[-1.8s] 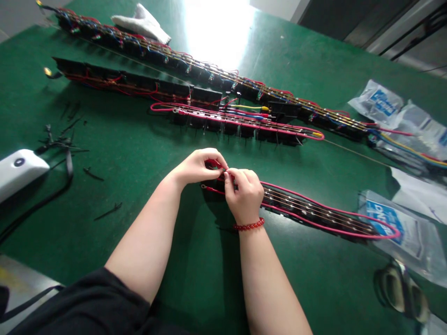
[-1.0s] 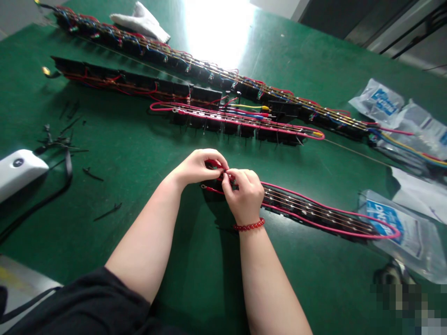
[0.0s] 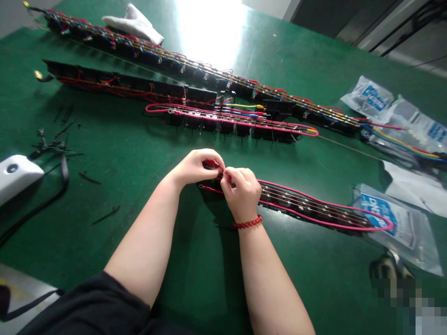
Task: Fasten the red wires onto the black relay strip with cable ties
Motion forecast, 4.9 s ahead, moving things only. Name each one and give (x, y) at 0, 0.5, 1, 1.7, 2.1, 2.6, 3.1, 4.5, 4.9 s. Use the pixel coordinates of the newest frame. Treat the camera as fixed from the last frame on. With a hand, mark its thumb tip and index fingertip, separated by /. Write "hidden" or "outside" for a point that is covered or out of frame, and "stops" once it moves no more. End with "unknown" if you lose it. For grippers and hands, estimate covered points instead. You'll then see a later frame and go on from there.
black cable tie: (223, 170) (224, 168) (224, 169) (223, 169) (224, 169) (223, 168) (220, 161) stops
left hand: (220, 171)/(224, 171) (218, 170)/(223, 169) (217, 169)/(222, 168) (218, 169)/(222, 169) (216, 169)/(222, 169) (215, 169)/(223, 168) (221, 162)/(219, 160) (204, 162)/(210, 161) (204, 163)/(208, 165)
right hand: (227, 173)/(222, 174) (228, 174)/(223, 175) (225, 174)/(225, 172) (227, 172)/(222, 170) (228, 173)/(223, 171) (230, 172)/(225, 171) (225, 173)/(223, 170) (215, 177)/(222, 169) (214, 176)/(221, 170)

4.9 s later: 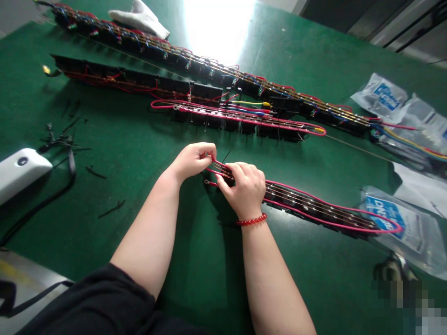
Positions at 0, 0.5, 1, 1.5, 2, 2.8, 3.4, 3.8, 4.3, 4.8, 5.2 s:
short black relay strip with red wires: (291, 198) (296, 207) (294, 206) (288, 197) stops
left hand: (208, 161)/(213, 162) (221, 167)/(224, 156) (222, 165)/(222, 158) (221, 161)/(218, 163) (220, 159)/(221, 159) (220, 159)/(223, 160) (226, 156)/(225, 155) (225, 157)/(225, 154) (227, 161)/(225, 154) (227, 159)/(223, 151) (225, 155)/(221, 148)

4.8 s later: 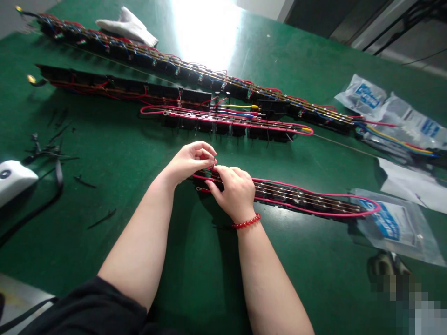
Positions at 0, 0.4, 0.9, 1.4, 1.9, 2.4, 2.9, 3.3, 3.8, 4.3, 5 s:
left hand: (217, 162)/(213, 154) (216, 158)/(211, 151) (215, 169)/(214, 163) (215, 165)/(212, 161) (217, 161)/(212, 160) (214, 162)/(209, 162) (213, 156)/(208, 159) (215, 159)/(211, 159) (214, 160)/(211, 160) (214, 162)/(211, 161) (214, 165)/(216, 162)

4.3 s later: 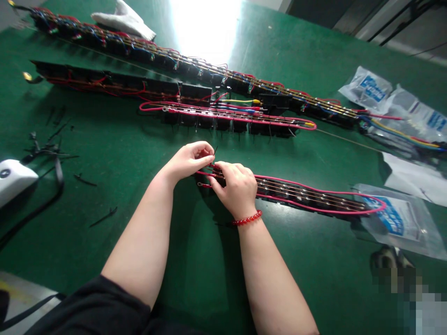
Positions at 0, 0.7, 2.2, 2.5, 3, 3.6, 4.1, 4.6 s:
bunch of black cable ties: (224, 223) (224, 223) (224, 223) (224, 223) (239, 230) (242, 228) stops
right hand: (209, 175)/(215, 165) (209, 175)/(215, 167) (251, 256)/(256, 249) (254, 253)/(252, 249) (255, 235)/(254, 232) (258, 236)/(255, 238) stops

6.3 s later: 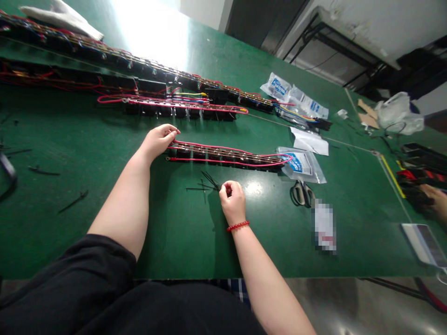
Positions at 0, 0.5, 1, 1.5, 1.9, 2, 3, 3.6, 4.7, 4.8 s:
left hand: (177, 134)/(180, 134) (177, 133)/(180, 134) (177, 133)/(180, 134) (181, 139)/(181, 128) (177, 138)/(179, 121) (171, 136)/(176, 118) (189, 151)/(188, 138) (193, 169)/(189, 152) stops

